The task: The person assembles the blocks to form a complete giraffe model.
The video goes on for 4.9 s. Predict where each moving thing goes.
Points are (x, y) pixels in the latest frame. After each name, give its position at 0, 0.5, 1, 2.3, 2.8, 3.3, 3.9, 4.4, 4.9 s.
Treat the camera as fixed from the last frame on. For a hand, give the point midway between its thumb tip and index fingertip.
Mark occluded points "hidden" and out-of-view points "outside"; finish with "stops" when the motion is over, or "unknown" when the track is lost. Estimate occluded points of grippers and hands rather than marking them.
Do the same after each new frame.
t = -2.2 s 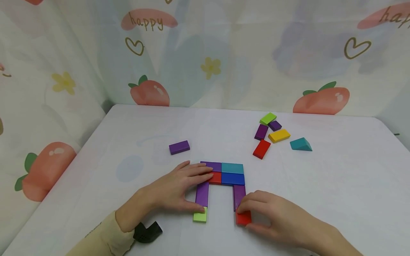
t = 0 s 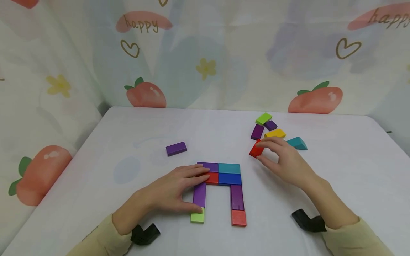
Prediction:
red rectangular block: (257, 149) (257, 148) (252, 160) (249, 171) stops
dark purple rectangular block: (258, 132) (258, 132) (258, 132) (258, 132) (258, 132) (259, 132) (256, 144) (254, 152) (253, 153)
right hand: (264, 154) (265, 151) (261, 162) (258, 169) (264, 138) (262, 133) (260, 146) (259, 150) (258, 152)

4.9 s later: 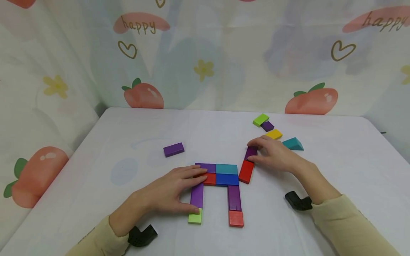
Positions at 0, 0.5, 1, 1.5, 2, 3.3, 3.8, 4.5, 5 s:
yellow rectangular block: (273, 134) (273, 134) (271, 135) (264, 135) (256, 138) stops
lime green rectangular block: (261, 119) (261, 119) (261, 119) (261, 119) (261, 119) (261, 119) (260, 120) (266, 126) (260, 126)
right hand: (255, 152) (265, 139) (274, 135) (267, 136) (263, 137) (266, 125) (265, 120) (271, 127) (266, 126)

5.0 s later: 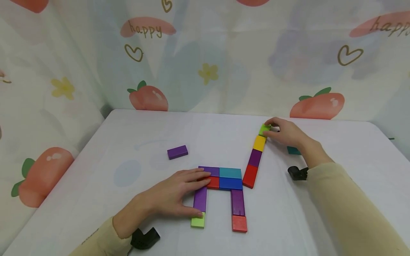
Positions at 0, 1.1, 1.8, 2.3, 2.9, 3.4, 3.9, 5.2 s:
small purple square block: hidden (280, 134) (273, 122) (266, 123) stops
teal triangular block: (294, 150) (294, 150) (294, 150) (294, 150) (294, 150) (294, 150) (294, 150) (291, 140)
right hand: (271, 129) (281, 133) (280, 123) (273, 123) (270, 126) (273, 124) (293, 137) (298, 138)

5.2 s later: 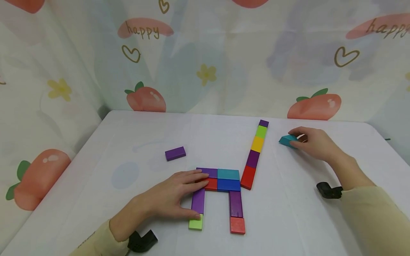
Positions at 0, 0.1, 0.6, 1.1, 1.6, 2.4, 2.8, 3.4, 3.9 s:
teal triangular block: (289, 141) (286, 139) (277, 130) stops
purple rectangular block: (176, 154) (176, 154) (176, 154) (176, 154) (176, 154) (176, 154) (176, 153) (177, 157) (182, 174)
right hand: (296, 139) (293, 136) (284, 128) (283, 126) (284, 130) (243, 177) (233, 193) (235, 197) (235, 197)

